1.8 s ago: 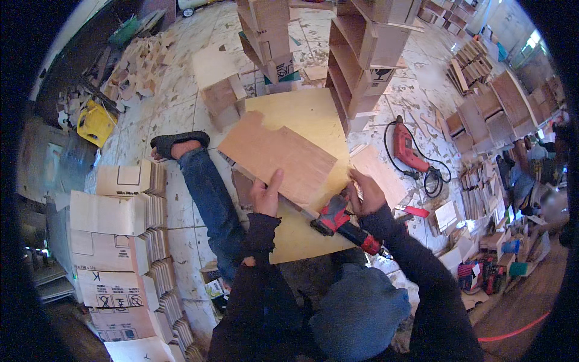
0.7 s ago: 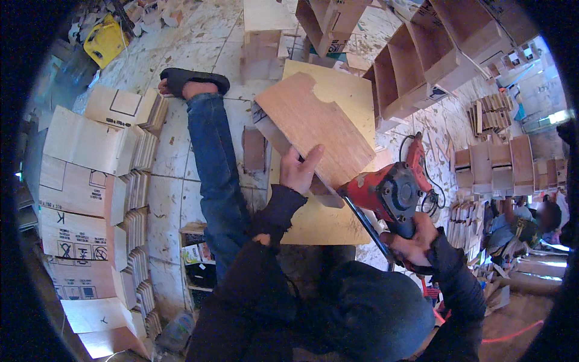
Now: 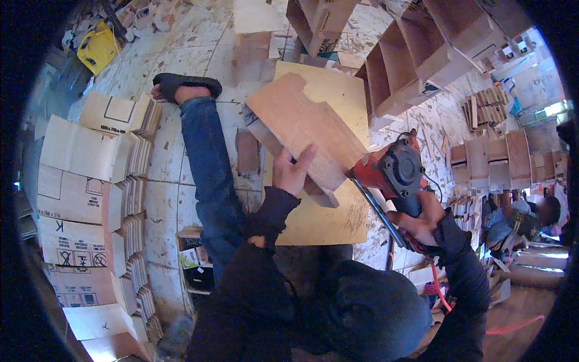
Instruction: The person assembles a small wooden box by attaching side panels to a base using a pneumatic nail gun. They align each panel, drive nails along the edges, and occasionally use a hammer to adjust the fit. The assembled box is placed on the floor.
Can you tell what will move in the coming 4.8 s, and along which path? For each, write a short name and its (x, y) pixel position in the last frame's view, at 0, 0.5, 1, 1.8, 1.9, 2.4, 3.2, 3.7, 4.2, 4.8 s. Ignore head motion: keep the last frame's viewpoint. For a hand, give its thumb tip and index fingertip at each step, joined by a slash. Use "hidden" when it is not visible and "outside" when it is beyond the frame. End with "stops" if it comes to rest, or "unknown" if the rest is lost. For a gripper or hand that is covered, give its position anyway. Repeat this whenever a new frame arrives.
small plywood box with notched sides: (305, 133) (306, 133) (306, 133) (314, 128) (308, 146) (310, 145) (299, 113) (314, 123) stops
red pneumatic nail gun: (391, 179) (406, 227) (395, 234) (393, 235) (405, 238) (402, 196) (404, 224) (343, 223) stops
left hand: (313, 148)/(306, 147) (312, 150)/(308, 150) (283, 119)/(285, 118) (283, 152)/(301, 111) (268, 154)/(302, 124) (265, 147)/(309, 129) (304, 144)/(292, 111) (317, 167)/(311, 142) (317, 179)/(321, 161) (318, 177)/(324, 160)
right hand: (392, 217)/(394, 196) (396, 249)/(404, 233) (383, 260)/(391, 245) (381, 260)/(388, 249) (392, 262)/(397, 253) (403, 238)/(403, 228) (398, 250)/(404, 231) (344, 247)/(350, 220) (357, 172)/(362, 162) (355, 162)/(356, 157)

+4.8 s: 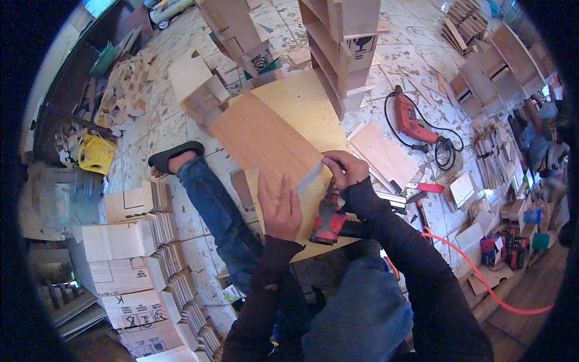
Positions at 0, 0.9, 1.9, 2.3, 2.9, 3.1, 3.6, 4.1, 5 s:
small plywood box with notched sides: (267, 145) (266, 140) (262, 139) (264, 139) (262, 148) (265, 149) (276, 146) (274, 157) (274, 156)
red pneumatic nail gun: (337, 223) (371, 182) (337, 157) (326, 161) (351, 179) (338, 178) (353, 179) (361, 177) (330, 184)
left hand: (293, 192)/(289, 176) (294, 188)/(292, 170) (298, 186)/(292, 167) (303, 186)/(287, 173) (283, 171)/(260, 152) (254, 161)/(229, 155) (252, 152)/(244, 147) (249, 156)/(249, 161) (254, 154)/(247, 162)
right hand: (327, 160)/(327, 154) (370, 213)/(376, 207) (347, 195)/(358, 187) (341, 202)/(349, 188) (362, 217)/(368, 200) (347, 214)/(353, 199) (361, 213)/(366, 195) (379, 219)/(382, 201) (355, 226)/(365, 211)

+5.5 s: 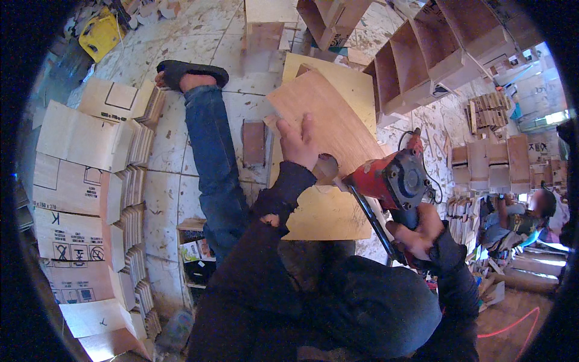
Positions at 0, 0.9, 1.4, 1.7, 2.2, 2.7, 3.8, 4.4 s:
red pneumatic nail gun: (394, 188) (389, 182) (385, 181) (416, 185) (411, 212) (378, 231) (423, 214) (390, 193)
left hand: (308, 115)/(292, 117) (310, 117)/(294, 119) (310, 117)/(295, 120) (309, 117)/(292, 119) (324, 166)/(324, 167) (337, 192)/(323, 170) (319, 182)/(305, 163) (304, 114)/(284, 108)
right hand: (390, 228)/(392, 213) (391, 224)/(393, 213) (392, 222)/(393, 201) (409, 222)/(413, 212) (398, 242)/(403, 236) (370, 254)/(382, 231) (402, 249)/(403, 229) (394, 237)/(390, 209)

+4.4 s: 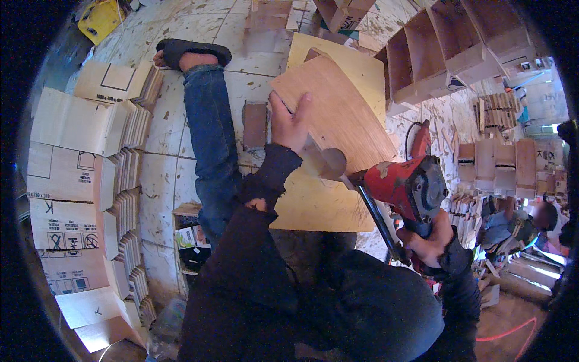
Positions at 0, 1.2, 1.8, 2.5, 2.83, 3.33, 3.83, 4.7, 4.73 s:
small plywood box with notched sides: (333, 118) (332, 120) (318, 113) (318, 122) (313, 129) (307, 131) (319, 136) (305, 141) (304, 142)
red pneumatic nail gun: (405, 192) (398, 224) (349, 211) (342, 213) stops
hammer with orange and black handle: (399, 228) (399, 228) (399, 228) (399, 218) (385, 222) (420, 189) (382, 159) (380, 152) (379, 147)
left hand: (310, 96)/(289, 89) (307, 96)/(290, 93) (323, 97)/(313, 88) (329, 117)/(343, 99) (331, 125)/(342, 117) (336, 123)/(340, 115) (346, 120)/(344, 111) (351, 119)/(349, 113) (351, 118)/(350, 112)
right hand: (401, 235)/(399, 205) (388, 247)/(399, 230) (340, 233)/(359, 207) (397, 214)/(399, 214) (386, 221)/(390, 223) (416, 188)/(411, 184) (373, 166)/(379, 146) (374, 141)/(370, 133) (374, 140)/(370, 133)

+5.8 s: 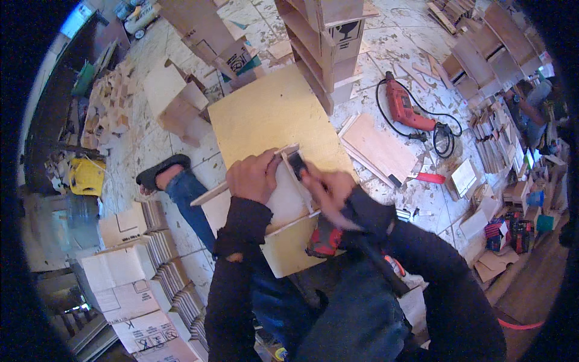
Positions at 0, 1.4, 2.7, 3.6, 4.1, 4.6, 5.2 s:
small plywood box with notched sides: (260, 199) (215, 145) (244, 210) (255, 222) (264, 223) stops
hammer with orange and black handle: (306, 178) (365, 178) (317, 198) (344, 234) (349, 252) (352, 246) (357, 251)
left hand: (276, 158)/(272, 152) (180, 175)/(147, 160) (261, 258)/(262, 179) (267, 188)/(246, 164) (256, 194)/(243, 167) (253, 195)/(242, 167) (257, 194)/(248, 166)
right hand: (300, 169)/(299, 161) (383, 222)/(372, 184) (345, 237)/(329, 203) (363, 264)/(355, 230) (359, 281)/(355, 247) (359, 276)/(357, 243) (360, 284)/(362, 248)

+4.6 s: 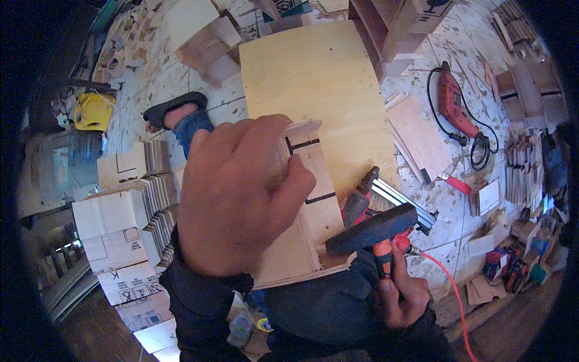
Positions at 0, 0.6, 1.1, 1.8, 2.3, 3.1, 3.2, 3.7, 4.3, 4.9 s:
small plywood box with notched sides: (294, 206) (301, 207) (300, 206) (302, 205) (303, 207) (259, 157) (250, 154) (244, 102) (314, 139) (315, 145)
hammer with orange and black handle: (381, 246) (383, 253) (382, 243) (388, 245) (383, 245) (409, 227) (403, 224) (377, 204) (325, 210) (321, 225)
left hand: (289, 166)/(282, 125) (295, 166)/(290, 126) (303, 161)/(291, 126) (301, 162)/(289, 125) (303, 160)/(294, 126) (290, 230)/(297, 211) (260, 200)/(264, 183) (207, 200)/(198, 198) (310, 226)/(263, 166) (315, 214)/(282, 172)
right hand: (380, 282)/(388, 245) (377, 289)/(390, 251) (384, 277)/(391, 241) (385, 279)/(394, 243) (381, 281)/(390, 245) (406, 266)/(410, 232) (401, 267)/(411, 227) (381, 263)/(393, 209) (346, 243)/(337, 206) (339, 262)/(332, 220)

